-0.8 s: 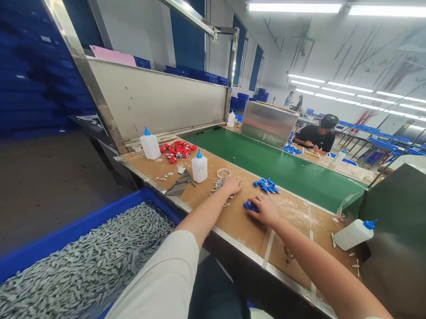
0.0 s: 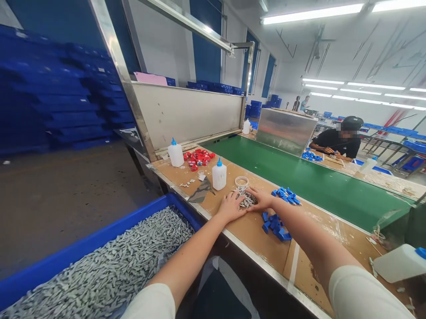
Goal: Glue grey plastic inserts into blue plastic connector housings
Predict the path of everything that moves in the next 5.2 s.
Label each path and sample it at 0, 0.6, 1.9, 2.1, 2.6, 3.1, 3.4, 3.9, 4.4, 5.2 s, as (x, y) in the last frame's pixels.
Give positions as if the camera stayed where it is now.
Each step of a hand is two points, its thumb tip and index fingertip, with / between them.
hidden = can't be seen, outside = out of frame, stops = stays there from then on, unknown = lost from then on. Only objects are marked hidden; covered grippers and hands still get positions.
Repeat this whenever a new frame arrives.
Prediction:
large handful of grey inserts: (247, 200) (241, 193) (328, 226) (332, 232) (328, 232) (329, 236) stops
left hand: (248, 209)/(245, 198) (239, 206)/(239, 203) (328, 223)/(327, 222) (340, 229)/(337, 228) (341, 230)/(337, 226) (318, 224)/(313, 219) (322, 235)/(319, 227) (322, 238)/(320, 224) (332, 255)/(333, 223) (292, 205)/(289, 196)
right hand: (248, 211)/(245, 190) (246, 202)/(244, 198) (330, 236)/(332, 234) (337, 238)/(339, 232) (339, 242)/(348, 239) (360, 260)/(362, 255) (366, 283)/(376, 276) (368, 284)/(377, 278) (355, 274)/(363, 265) (339, 234)/(337, 227)

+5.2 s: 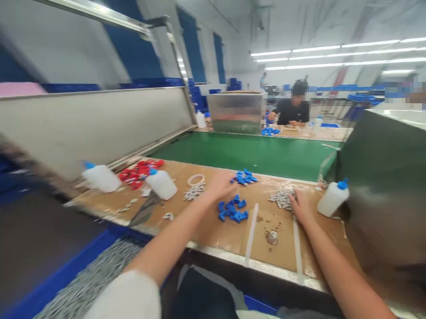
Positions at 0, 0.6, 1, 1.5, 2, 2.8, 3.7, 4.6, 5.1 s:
large handful of grey inserts: (282, 198) (282, 198) (282, 198) (282, 198) (282, 198) (282, 198) (282, 198) (285, 198) (292, 197)
small handful of grey inserts: (194, 192) (204, 193) (204, 188) (198, 197) (204, 197) (201, 193) (300, 196) hidden hidden
left hand: (241, 187)/(240, 180) (211, 196)/(211, 188) (211, 191)/(209, 182) (198, 208)/(197, 194) (213, 201)/(206, 186) (208, 192)/(208, 191) (306, 196)/(307, 194) (218, 193)/(205, 186) (206, 191)/(200, 190)
right hand: (291, 196)/(292, 190) (291, 197)/(292, 192) (292, 198)/(293, 194) (293, 198)/(292, 195) (293, 198)/(292, 195) (297, 193)/(291, 193) (315, 188)/(301, 185) (290, 195)/(291, 190) (277, 204)/(275, 197)

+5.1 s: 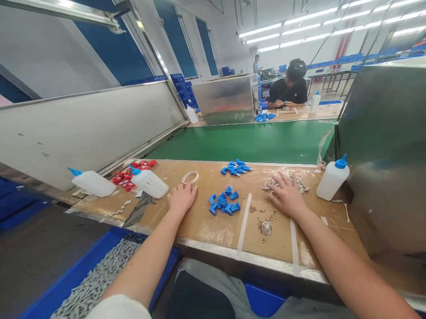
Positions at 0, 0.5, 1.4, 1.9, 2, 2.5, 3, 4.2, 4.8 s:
blue plastic connector housing: hidden hidden hidden (250, 192) (266, 181) (266, 183) (268, 185) (274, 192) (241, 173)
grey plastic insert: hidden hidden hidden hidden (283, 189) (275, 210) (270, 222) (280, 194) hidden
left hand: (195, 187)/(190, 186) (197, 188)/(195, 191) (252, 195)/(245, 191) (254, 196)/(250, 194) (267, 186)/(263, 182) (271, 180)/(268, 177) (267, 177)/(271, 185) (272, 184)/(269, 195) (246, 176)/(242, 177)
right hand: (269, 193)/(267, 186) (284, 177)/(281, 171) (282, 193)/(282, 193) (283, 190)/(284, 192) (283, 187)/(283, 190) (278, 212)/(274, 212) (274, 224)/(268, 226) (279, 195)/(283, 201) (280, 197)/(281, 197)

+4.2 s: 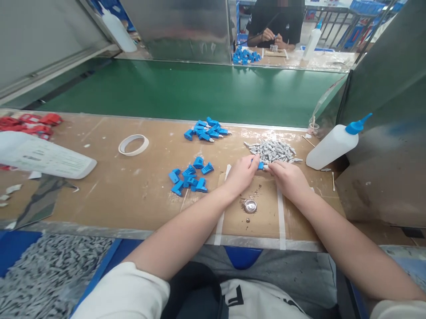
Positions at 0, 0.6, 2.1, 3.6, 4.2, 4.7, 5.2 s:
blue plastic connector housing: (261, 166) (215, 138) (209, 144) stops
blue plastic connector housing: hidden hidden (255, 164) (257, 170) (195, 140) hidden hidden
blue plastic connector housing: hidden hidden (201, 163) (201, 163) (201, 163) (206, 162) (250, 147)
grey plastic insert: hidden (265, 169) (251, 201) (262, 172) hidden hidden hidden
grey plastic insert: hidden hidden hidden hidden hidden (275, 163) (268, 174)
left hand: (259, 155)/(253, 169) (222, 143)/(216, 145) (250, 152)/(250, 166) (253, 160)/(253, 174) (201, 139)/(196, 149) (209, 161)/(202, 164) (258, 149)/(257, 149)
right hand: (268, 168)/(269, 174) (266, 170)/(267, 169) (252, 204)/(258, 203) (263, 174)/(268, 183) (283, 160)/(282, 161) (276, 167)/(276, 169) (271, 174)/(264, 172)

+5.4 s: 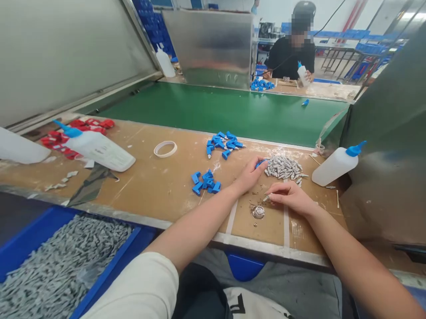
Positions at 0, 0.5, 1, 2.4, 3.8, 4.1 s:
blue plastic connector housing: (260, 164) (260, 164) (267, 172) (267, 176) (254, 161) (249, 163)
grey plastic insert: (266, 198) (258, 206) (280, 182) (271, 177) hidden hidden
left hand: (267, 162)/(266, 165) (267, 161)/(267, 167) (268, 164)/(266, 175) (268, 167)/(262, 177) (268, 162)/(261, 165) (263, 160)/(254, 164)
right hand: (269, 198)/(265, 197) (263, 209)/(260, 209) (282, 178)/(282, 183) (272, 180)/(274, 184) (345, 186)/(376, 178) (318, 167)/(344, 163)

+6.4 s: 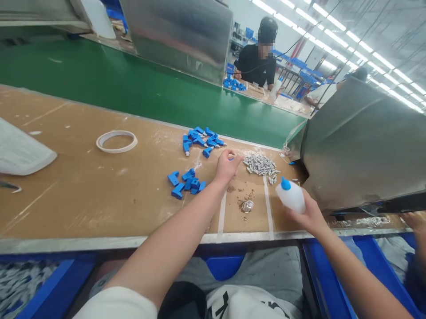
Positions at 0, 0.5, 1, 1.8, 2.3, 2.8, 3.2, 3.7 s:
white glue bottle with blue nozzle: (292, 197) (297, 158) stops
blue plastic connector housing: hidden hidden hidden (241, 171) (256, 174) (255, 176) (249, 166) (253, 173)
grey plastic insert: hidden hidden hidden (266, 176) (266, 173) (266, 178) (254, 201) (270, 176)
right hand: (286, 206)/(289, 187) (287, 157)/(300, 155) (275, 185)/(272, 182) (268, 175)/(263, 177) (270, 172)/(265, 172) (267, 175)/(271, 186) (258, 201)/(265, 205) (273, 172)/(276, 185)

